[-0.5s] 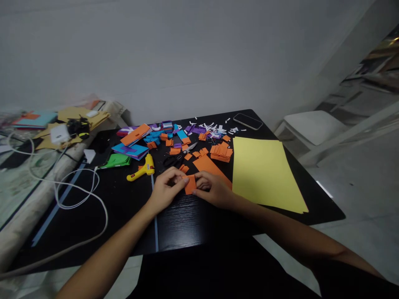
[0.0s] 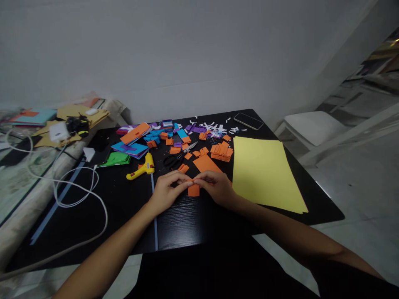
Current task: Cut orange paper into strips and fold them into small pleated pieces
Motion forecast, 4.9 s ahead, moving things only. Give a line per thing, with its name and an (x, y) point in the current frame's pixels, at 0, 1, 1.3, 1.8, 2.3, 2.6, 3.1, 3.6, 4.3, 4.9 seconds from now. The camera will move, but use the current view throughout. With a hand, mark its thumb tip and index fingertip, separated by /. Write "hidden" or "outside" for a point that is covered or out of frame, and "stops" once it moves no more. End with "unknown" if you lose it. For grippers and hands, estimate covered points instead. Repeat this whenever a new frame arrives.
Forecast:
folded orange paper strip: (194, 189) (195, 189) (194, 188) (194, 189) (194, 189) (194, 189) (195, 189) (194, 185) (192, 181) (191, 179)
left hand: (192, 182)/(192, 183) (192, 181)/(193, 182) (192, 181)/(193, 182) (192, 181)/(193, 182) (192, 181)/(190, 184) (190, 180)/(190, 183) (187, 177)/(189, 182) (188, 181)/(192, 176) (189, 176)/(187, 185) (188, 173)/(186, 183)
right hand: (195, 180)/(193, 182) (195, 180)/(194, 181) (195, 180)/(194, 180) (194, 180)/(194, 181) (195, 180)/(195, 181) (195, 180)/(196, 181) (195, 179)/(196, 179) (197, 174)/(194, 175) (191, 188)/(194, 175) (192, 188)/(193, 176)

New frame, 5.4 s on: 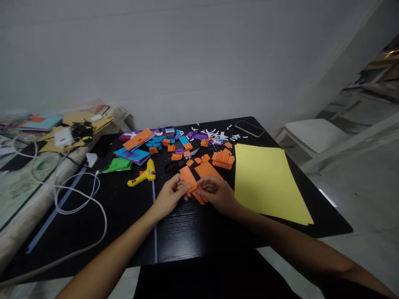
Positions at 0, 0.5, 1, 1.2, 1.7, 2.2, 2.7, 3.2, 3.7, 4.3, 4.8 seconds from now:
folded orange paper strip: (193, 184) (193, 187) (201, 191) (194, 182) (189, 188) (190, 187) (190, 192) (189, 191) (191, 186) (188, 208) (151, 224)
left hand: (193, 185)/(192, 184) (193, 188)/(195, 186) (199, 206)/(202, 185) (191, 189)/(194, 190) (196, 191)/(191, 193) (190, 185)/(190, 182) (192, 187)/(193, 190) (191, 185)/(191, 190) (183, 177)/(186, 179) (195, 152)/(193, 164) (225, 146)/(217, 157)
right hand: (194, 192)/(196, 186) (196, 190)/(197, 183) (203, 185)/(199, 181) (198, 190)/(198, 182) (196, 189)/(196, 182) (195, 190)/(197, 182) (193, 193)/(195, 187) (194, 195)/(192, 184) (196, 188)/(197, 182) (197, 206)/(195, 198) (162, 224)/(160, 208)

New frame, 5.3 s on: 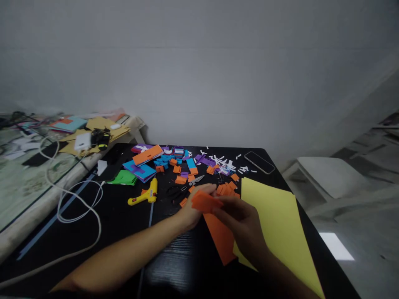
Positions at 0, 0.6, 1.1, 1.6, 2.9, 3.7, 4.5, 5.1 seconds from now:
folded orange paper strip: (206, 202) (212, 213) (215, 213) (215, 203) (210, 209) stops
black-handled scissors: (186, 187) (186, 187) (179, 184) (185, 206) (191, 226) stops
left hand: (216, 186)/(211, 196) (178, 195)/(178, 190) (177, 189)/(175, 188) (189, 224)/(177, 221) (182, 232)/(179, 230) (181, 231)/(179, 232) (188, 234)/(181, 236) (185, 233)/(181, 237)
right hand: (211, 213)/(212, 204) (212, 212)/(214, 208) (215, 210)/(217, 205) (218, 207)/(220, 204) (216, 222)/(217, 217) (216, 223)/(218, 217) (217, 219)/(218, 214) (217, 218)/(217, 215)

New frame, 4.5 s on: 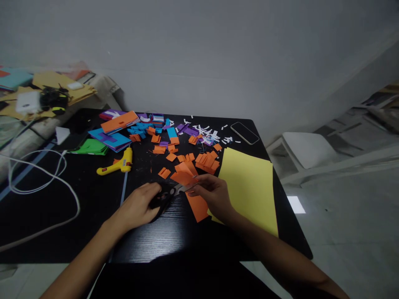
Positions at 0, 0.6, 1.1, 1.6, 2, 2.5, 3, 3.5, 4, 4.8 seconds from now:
folded orange paper strip: (185, 176) (185, 176) (185, 175) (189, 179) (188, 178) (186, 181) (184, 187) (192, 174) (189, 178) (187, 178)
black-handled scissors: (168, 194) (169, 193) (170, 193) (167, 186) (163, 173) (165, 173) (165, 171) (157, 190) (171, 195) (171, 195)
left hand: (165, 201)/(158, 202) (163, 200)/(158, 203) (162, 200)/(158, 204) (165, 196)/(153, 204) (180, 187)/(174, 181) (184, 190)/(176, 185) (174, 187)/(165, 189) (152, 205)/(144, 206) (160, 206)/(158, 205) (161, 206)/(158, 208)
right hand: (191, 186)/(193, 182) (191, 185)/(193, 182) (191, 184)/(192, 182) (189, 184)/(193, 180) (187, 188)/(193, 185) (191, 190)/(188, 188) (188, 190)/(186, 179) (194, 179)/(200, 174) (192, 184)/(197, 178) (192, 183)/(196, 178)

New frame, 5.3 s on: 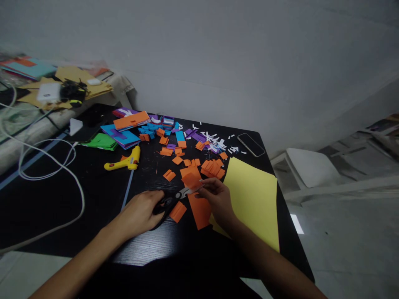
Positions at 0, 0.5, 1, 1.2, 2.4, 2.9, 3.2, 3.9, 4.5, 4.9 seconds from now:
folded orange paper strip: (192, 183) (192, 182) (192, 183) (192, 183) (192, 189) (193, 190) (192, 189) (190, 194) (189, 195) (188, 197)
black-handled scissors: (174, 198) (174, 197) (175, 197) (175, 197) (174, 176) stops
left hand: (162, 207)/(160, 210) (164, 206)/(160, 209) (164, 206)/(161, 209) (164, 206)/(160, 209) (168, 184)/(165, 181) (191, 192)/(191, 191) (190, 194)/(190, 191) (183, 193)/(188, 193) (181, 191)/(188, 189) (188, 192)/(185, 199)
right hand: (197, 188)/(201, 184) (197, 187)/(201, 185) (197, 187)/(201, 185) (197, 187)/(202, 185) (192, 193)/(194, 188) (192, 194)/(194, 187) (190, 195)/(194, 187) (193, 195)/(194, 196) (190, 193)/(191, 196) (189, 195)/(191, 196)

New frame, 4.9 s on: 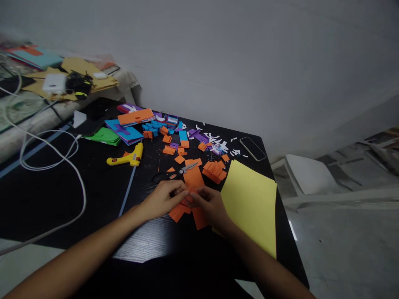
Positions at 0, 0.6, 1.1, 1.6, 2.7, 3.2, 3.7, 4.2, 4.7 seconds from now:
folded orange paper strip: (189, 197) (189, 199) (192, 195) (194, 193) (198, 188) stops
black-handled scissors: (175, 173) (175, 173) (175, 173) (175, 174) (174, 194) stops
left hand: (189, 192)/(186, 199) (189, 193)/(187, 202) (168, 177)/(167, 175) (169, 182)/(165, 179) (158, 205)/(157, 203) stops
right hand: (190, 194)/(191, 196) (187, 199)/(189, 201) (190, 198)/(195, 192) (194, 192)/(197, 189) (197, 189)/(199, 186) stops

